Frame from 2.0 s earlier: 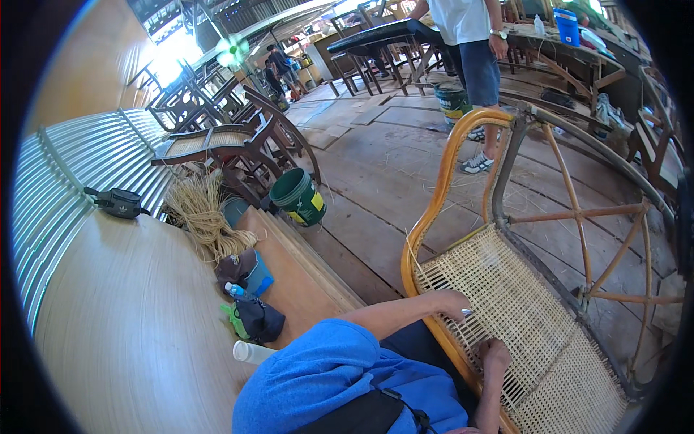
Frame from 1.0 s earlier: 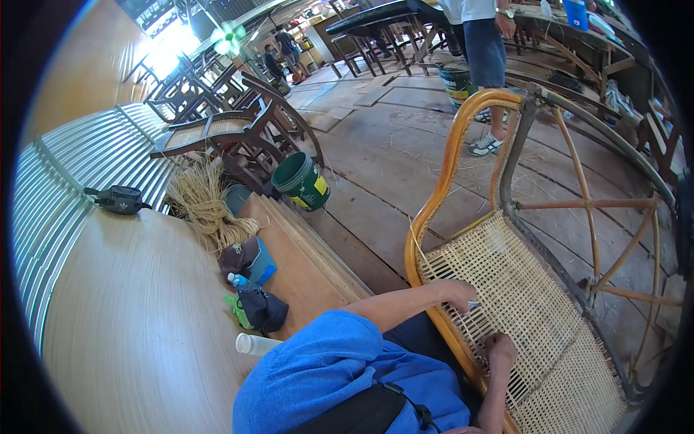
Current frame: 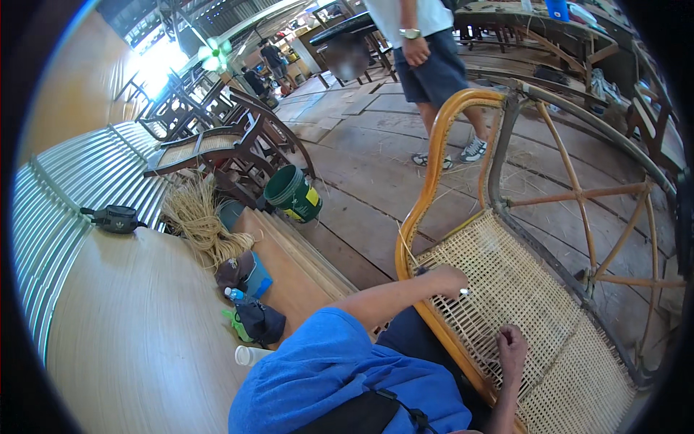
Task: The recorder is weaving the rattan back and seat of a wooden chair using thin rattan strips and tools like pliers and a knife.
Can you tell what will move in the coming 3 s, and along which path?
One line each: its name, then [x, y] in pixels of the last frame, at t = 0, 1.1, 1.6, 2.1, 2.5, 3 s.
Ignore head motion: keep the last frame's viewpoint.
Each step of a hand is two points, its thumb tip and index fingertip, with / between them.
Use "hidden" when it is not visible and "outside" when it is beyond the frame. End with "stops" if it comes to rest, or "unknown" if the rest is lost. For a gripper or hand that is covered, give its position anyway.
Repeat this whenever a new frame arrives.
small knife with dark handle: [460, 290] [443, 283] [420, 249] [432, 276] [502, 347] [494, 344]
left hand: [453, 297]/[452, 292] [438, 288]/[433, 285] [428, 257]/[427, 256] [461, 238]/[460, 247] [467, 313]/[460, 302] [467, 313]/[455, 303]
right hand: [498, 336]/[502, 331] [491, 343]/[493, 335] [490, 336]/[494, 332] [512, 329]/[507, 329] [505, 357]/[505, 364] [500, 345]/[504, 354]

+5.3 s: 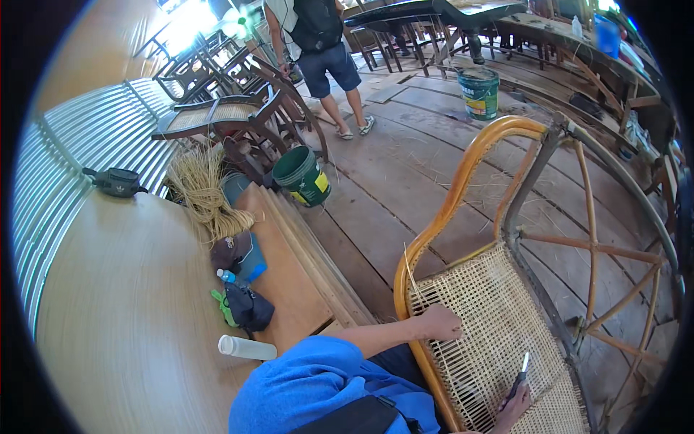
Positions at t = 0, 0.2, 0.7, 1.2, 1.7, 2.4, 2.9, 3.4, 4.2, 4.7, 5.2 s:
small knife with dark handle: [520, 378] [499, 386] [500, 384] [506, 386] [522, 323] [519, 261] [541, 296] [534, 315] stops
left hand: [462, 335]/[447, 330] [453, 339]/[439, 330] [451, 339]/[438, 326] [459, 343]/[446, 332] [466, 328]/[450, 324] [464, 325]/[449, 322] [477, 254]/[474, 246] [448, 195]/[453, 211] [454, 196]/[459, 215] stops
right hand: [526, 382]/[516, 390] [510, 389]/[511, 388] [507, 388]/[501, 392] [515, 388]/[508, 394] [514, 338]/[514, 329] [526, 269]/[518, 265] [538, 302]/[531, 310] [530, 320]/[525, 327] stops

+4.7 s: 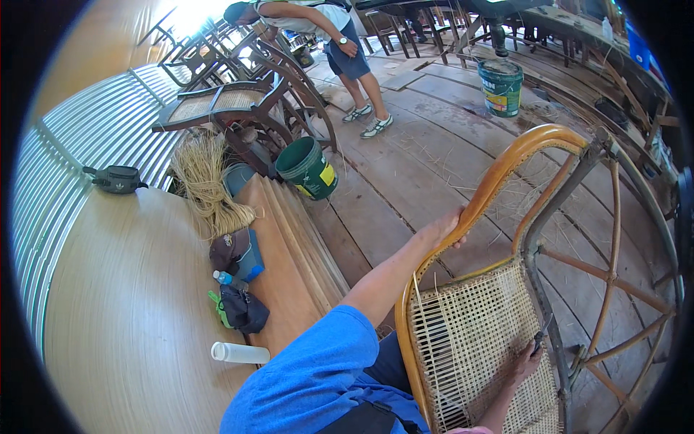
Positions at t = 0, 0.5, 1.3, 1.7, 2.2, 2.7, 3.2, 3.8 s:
small knife with dark handle: [539, 337] [540, 337] [559, 344] [548, 354] [545, 354] [544, 356] [531, 344] [537, 354]
left hand: [466, 202]/[469, 225] [466, 201]/[469, 225] [472, 201]/[479, 224] [475, 202]/[483, 223] [471, 216]/[461, 218] [520, 294]/[505, 278] [447, 181]/[450, 179] [470, 188]/[478, 204]
right hand: [535, 340]/[530, 345] [536, 340]/[532, 345] [563, 339]/[553, 349] [540, 357]/[539, 363] [540, 358]/[535, 365] [539, 359]/[534, 365] [527, 344]/[525, 351] [534, 357]/[529, 365]

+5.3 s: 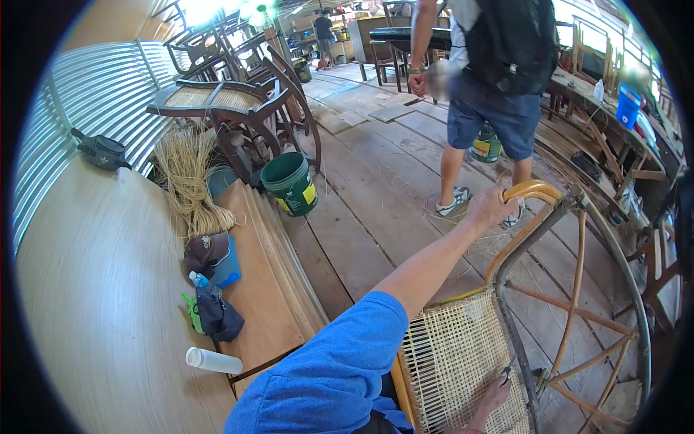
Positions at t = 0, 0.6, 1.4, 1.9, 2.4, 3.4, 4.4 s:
left hand: [519, 199]/[504, 201] [511, 190]/[502, 196] [500, 185]/[491, 191] [497, 183]/[487, 187] [504, 183]/[499, 196] [504, 184]/[502, 203] [503, 185]/[502, 201]

